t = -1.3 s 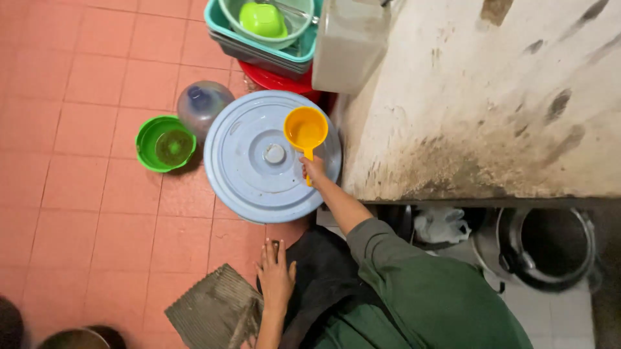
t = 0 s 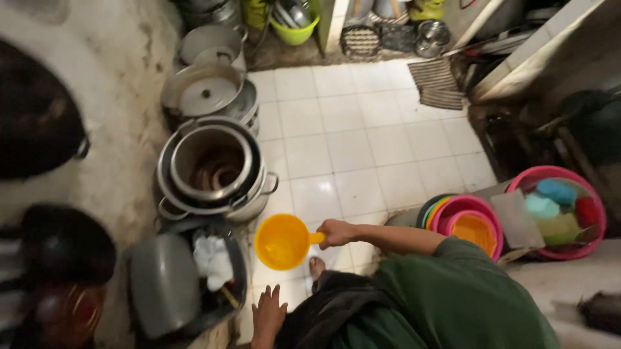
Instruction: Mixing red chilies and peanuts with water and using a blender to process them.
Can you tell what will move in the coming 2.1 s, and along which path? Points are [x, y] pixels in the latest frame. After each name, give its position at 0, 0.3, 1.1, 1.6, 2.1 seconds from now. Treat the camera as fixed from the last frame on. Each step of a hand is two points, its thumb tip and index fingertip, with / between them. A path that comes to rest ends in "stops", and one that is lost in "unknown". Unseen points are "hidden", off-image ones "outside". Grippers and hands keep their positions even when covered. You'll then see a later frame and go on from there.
orange plastic water dipper: [283, 241] [305, 136] outside outside outside
left hand: [285, 307]/[276, 287] [291, 237]/[283, 224] [302, 75]/[300, 78] [249, 70]/[242, 72] outside
right hand: [322, 250]/[323, 245] [333, 155]/[333, 157] outside outside outside

